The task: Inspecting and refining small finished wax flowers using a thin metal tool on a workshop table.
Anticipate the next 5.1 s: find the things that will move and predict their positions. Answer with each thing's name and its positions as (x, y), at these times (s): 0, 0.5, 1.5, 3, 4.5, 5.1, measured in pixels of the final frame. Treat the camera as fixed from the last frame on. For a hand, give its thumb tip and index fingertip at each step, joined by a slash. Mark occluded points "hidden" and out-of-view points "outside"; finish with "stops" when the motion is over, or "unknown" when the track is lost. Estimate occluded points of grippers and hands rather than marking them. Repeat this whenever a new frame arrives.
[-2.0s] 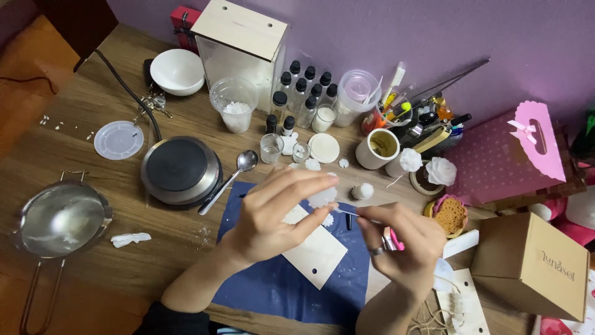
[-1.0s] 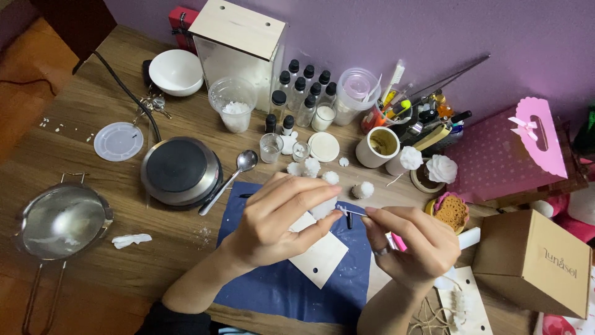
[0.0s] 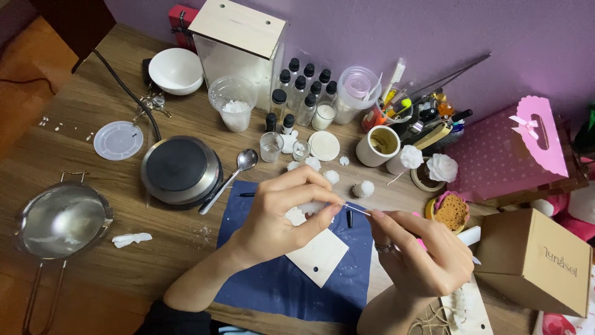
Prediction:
thin metal sculpting tool: (366, 214) (365, 215) (366, 221) (366, 236) stops
small white wax flower: (311, 207) (308, 208) (294, 207) (297, 216) (294, 221) (298, 221)
left hand: (337, 205)/(340, 203) (342, 211)/(346, 205) (328, 202)/(331, 207) (339, 231)/(334, 232) (331, 233)/(339, 239) (333, 238)/(327, 246)
right hand: (389, 207)/(376, 213) (392, 209)/(375, 215) (378, 217)/(373, 220) (373, 230)/(373, 241) stops

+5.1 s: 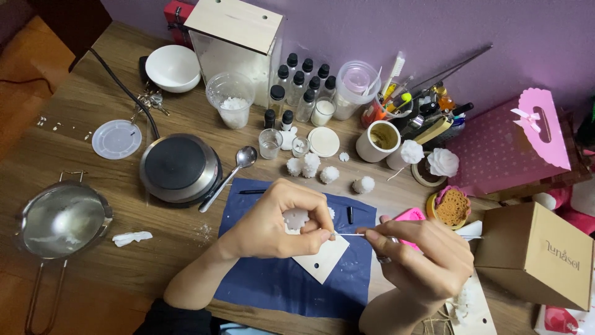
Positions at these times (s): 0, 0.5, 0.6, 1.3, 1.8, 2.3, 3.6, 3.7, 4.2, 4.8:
thin metal sculpting tool: (363, 234) (364, 227) (371, 233) (371, 224) (375, 225) (370, 229) (373, 229) (386, 223) (448, 198) (482, 253)
small white wax flower: (296, 219) (298, 224) (297, 232) (295, 230) (293, 229) (293, 229) (296, 230) (295, 229) (329, 211) (325, 207)
left hand: (331, 235)/(326, 243) (342, 218)/(341, 223) (344, 225)/(346, 224) (338, 219)/(343, 215) (316, 204)/(339, 212) (336, 230)/(341, 223) (346, 232)/(341, 230) (347, 235)/(327, 236) (327, 222)/(352, 207) (345, 218)/(342, 189)
right hand: (373, 228)/(368, 236) (372, 223)/(373, 232) (376, 226)/(380, 235) (376, 219)/(380, 225) (380, 219)/(386, 226) (369, 227)/(376, 230) (362, 232)/(377, 222) (395, 217)/(395, 213) (494, 197)/(457, 191) (489, 266)/(467, 250)

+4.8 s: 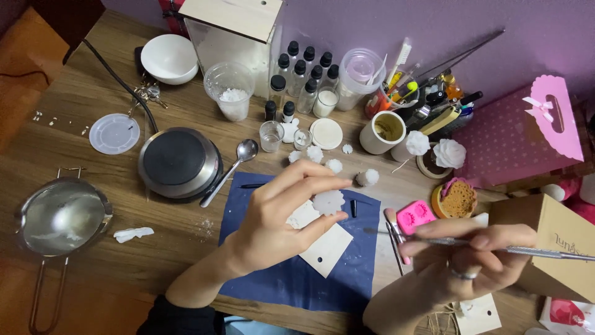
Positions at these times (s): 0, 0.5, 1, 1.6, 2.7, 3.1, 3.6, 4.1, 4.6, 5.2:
thin metal sculpting tool: (493, 248) (467, 251) (420, 274) (423, 272) (426, 274) (444, 273) (442, 259) (447, 254) (460, 232) (458, 233)
small white wax flower: (328, 201) (330, 211) (328, 209) (336, 205) (335, 215) (337, 217) (335, 201) (339, 209) (335, 226) (326, 217)
left hand: (349, 213)/(346, 182) (356, 235)/(342, 198) (343, 212)/(346, 190) (347, 215)/(338, 189) (349, 222)/(336, 204) (349, 218)/(342, 201) (344, 209)/(347, 182) (353, 219)/(354, 190) (354, 236)/(364, 208) (344, 228)/(334, 204)
right hand: (500, 261)/(476, 245) (422, 260)/(428, 241) (386, 267)/(365, 242) (390, 267)/(372, 236) (394, 268)/(373, 246) (399, 260)/(377, 242) (398, 244)/(376, 226) (401, 240)/(378, 227) (398, 231)/(379, 230) (398, 231)/(377, 228)

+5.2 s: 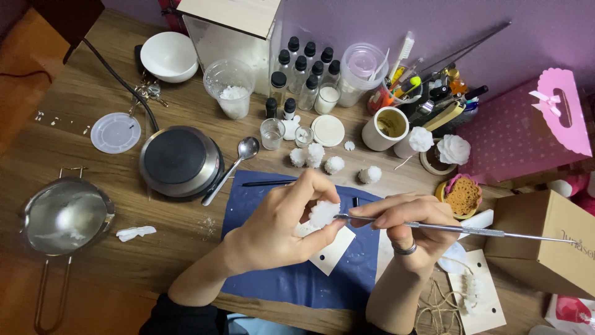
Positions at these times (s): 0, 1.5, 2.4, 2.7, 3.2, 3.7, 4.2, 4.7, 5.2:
thin metal sculpting tool: (457, 230) (456, 232) (459, 242) (454, 251) (455, 233) (465, 228) (458, 242) (490, 256) (401, 218)
small white wax flower: (324, 214) (326, 220) (327, 219) (326, 218) (330, 226) (327, 209) (309, 216) (296, 203) (292, 183)
left hand: (342, 226)/(332, 201) (351, 236)/(334, 206) (352, 235)/(335, 206) (345, 223)/(332, 205) (352, 236)/(346, 214) (339, 216)/(349, 211) (350, 219)/(351, 214) (336, 198)/(338, 205) (307, 153)/(327, 138)
right hand: (396, 229)/(376, 226) (411, 238)/(389, 230) (410, 243)/(386, 233) (393, 244)/(371, 235) (399, 235)/(386, 233) (424, 235)/(400, 226) (397, 245)/(379, 233) (480, 257)/(452, 241) (364, 216)/(365, 178)

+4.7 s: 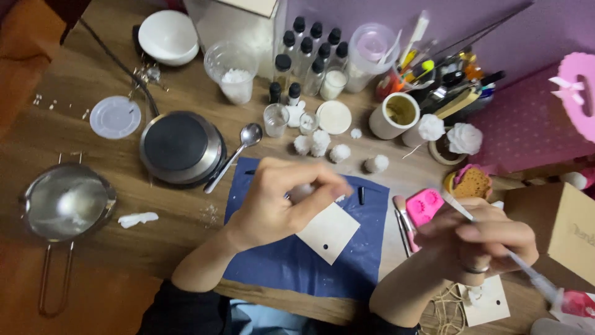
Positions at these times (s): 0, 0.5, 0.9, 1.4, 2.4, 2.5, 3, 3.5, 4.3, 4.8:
thin metal sculpting tool: (507, 251) (413, 210) (365, 209) (384, 190) (402, 171) (401, 171) (413, 173) (406, 163) (368, 159) (355, 160)
small white wax flower: (301, 193) (297, 171) (306, 191) (355, 188) (376, 166) stops
small white wax flower: (340, 197) (340, 197) (340, 197) (340, 197) (340, 197) (340, 197) (336, 187) (329, 169) (291, 173) (276, 151)
left hand: (344, 188)/(346, 194) (313, 140)/(334, 124) (283, 130)/(351, 102) (313, 132)/(355, 127) (343, 187)/(350, 173) (343, 199)/(348, 184) (340, 200)/(344, 182) (329, 143)/(353, 176) (291, 143)/(313, 185) (309, 130)/(320, 114)
right hand: (496, 252)/(465, 234) (372, 206)/(375, 167) (303, 212)/(324, 172) (357, 205)/(374, 192) (380, 173)/(385, 154) (381, 171)/(385, 153) (385, 163)/(396, 148) (384, 136)/(381, 133) (355, 155)/(360, 163) (354, 168)/(358, 173)

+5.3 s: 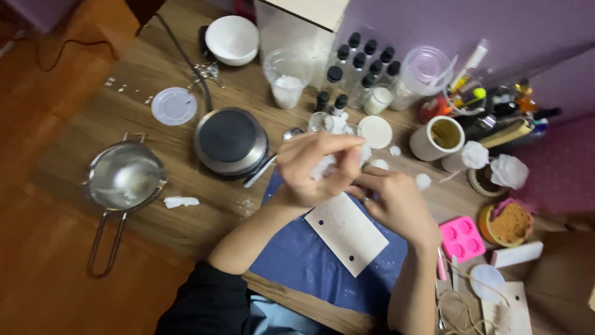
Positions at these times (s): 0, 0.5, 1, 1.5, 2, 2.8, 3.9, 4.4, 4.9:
thin metal sculpting tool: (358, 189) (288, 179) (273, 161) (267, 158) stops
small white wax flower: (324, 167) (328, 146) (331, 132) (333, 122) (332, 120) (329, 116) stops
left hand: (361, 147)/(365, 140) (396, 184)/(399, 180) (351, 136)/(343, 137) (344, 122)/(329, 130) (343, 118)/(327, 127) (342, 108)/(329, 121) stops
right hand: (355, 195)/(352, 191) (324, 192)/(327, 191) (325, 199)/(325, 200) (327, 196)/(321, 198) (327, 196)/(321, 198) (329, 192)/(316, 191) (326, 189)/(321, 193) stops

